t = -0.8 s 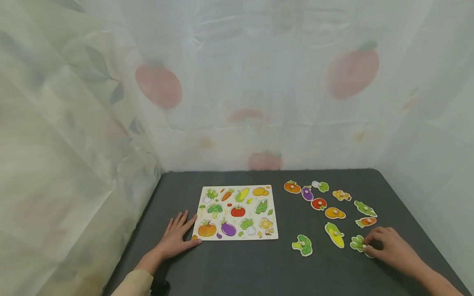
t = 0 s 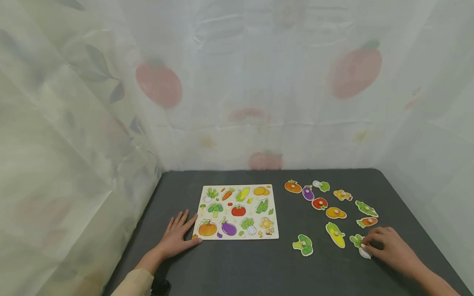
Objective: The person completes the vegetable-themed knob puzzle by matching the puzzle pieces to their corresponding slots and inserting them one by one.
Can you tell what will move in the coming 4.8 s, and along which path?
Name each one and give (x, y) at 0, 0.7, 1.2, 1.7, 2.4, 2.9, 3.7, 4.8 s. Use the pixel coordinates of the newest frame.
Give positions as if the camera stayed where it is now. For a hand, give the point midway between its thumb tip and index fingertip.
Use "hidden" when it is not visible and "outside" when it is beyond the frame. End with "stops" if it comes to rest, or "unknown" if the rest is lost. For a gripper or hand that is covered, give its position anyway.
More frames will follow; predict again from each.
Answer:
white radish puzzle piece with green leaves: (361, 246) (360, 241) (313, 200) (251, 192) (224, 193) (212, 195) stops
right hand: (358, 251) (356, 244) (311, 204) (245, 193) (220, 194) (208, 196) (205, 196) (254, 176)

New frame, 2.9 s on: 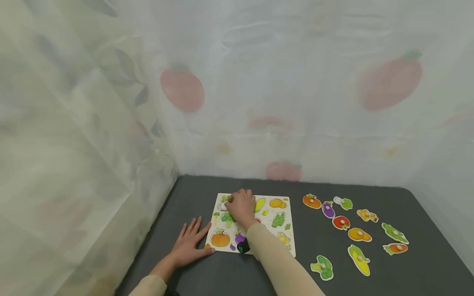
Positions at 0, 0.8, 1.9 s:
right hand: (222, 204) (219, 204) (271, 187)

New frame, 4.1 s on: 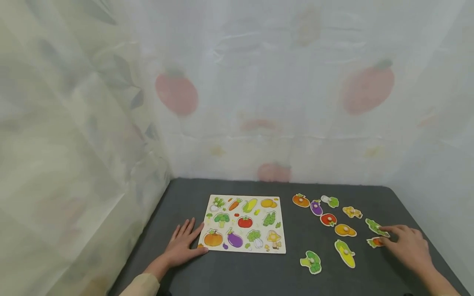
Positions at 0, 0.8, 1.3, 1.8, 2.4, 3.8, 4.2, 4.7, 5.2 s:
orange carrot puzzle piece: (378, 243) (378, 241) (376, 242) (373, 245) (372, 245) (320, 214) (282, 202) (247, 204) (236, 204)
right hand: (377, 234) (377, 242) (377, 244) (370, 249) (369, 248) (317, 217) (277, 205) (240, 204) (231, 205)

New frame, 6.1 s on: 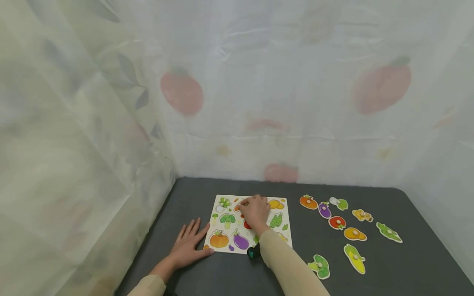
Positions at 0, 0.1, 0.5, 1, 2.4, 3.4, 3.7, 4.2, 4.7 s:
right hand: (234, 207) (234, 207) (234, 207) (234, 208) (278, 186) (349, 242) (351, 259) stops

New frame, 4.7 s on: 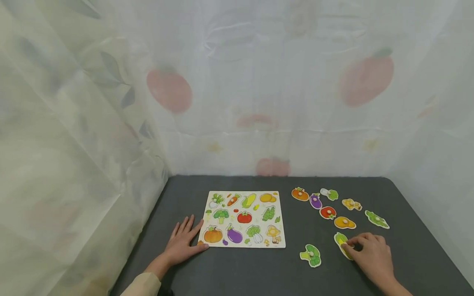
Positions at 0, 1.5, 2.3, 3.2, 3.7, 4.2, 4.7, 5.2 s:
yellow corn puzzle piece: (344, 245) (339, 244) (321, 224) (266, 201) (252, 201) stops
right hand: (341, 249) (337, 247) (319, 227) (263, 201) (251, 200) (246, 201) stops

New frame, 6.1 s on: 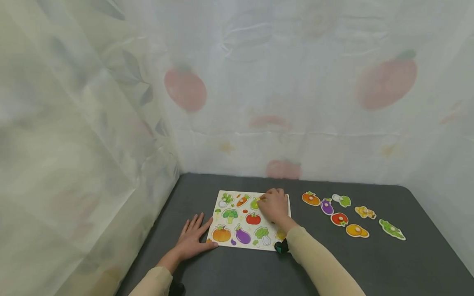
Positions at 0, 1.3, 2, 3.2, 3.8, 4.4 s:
right hand: (255, 200) (346, 208) (352, 231) stops

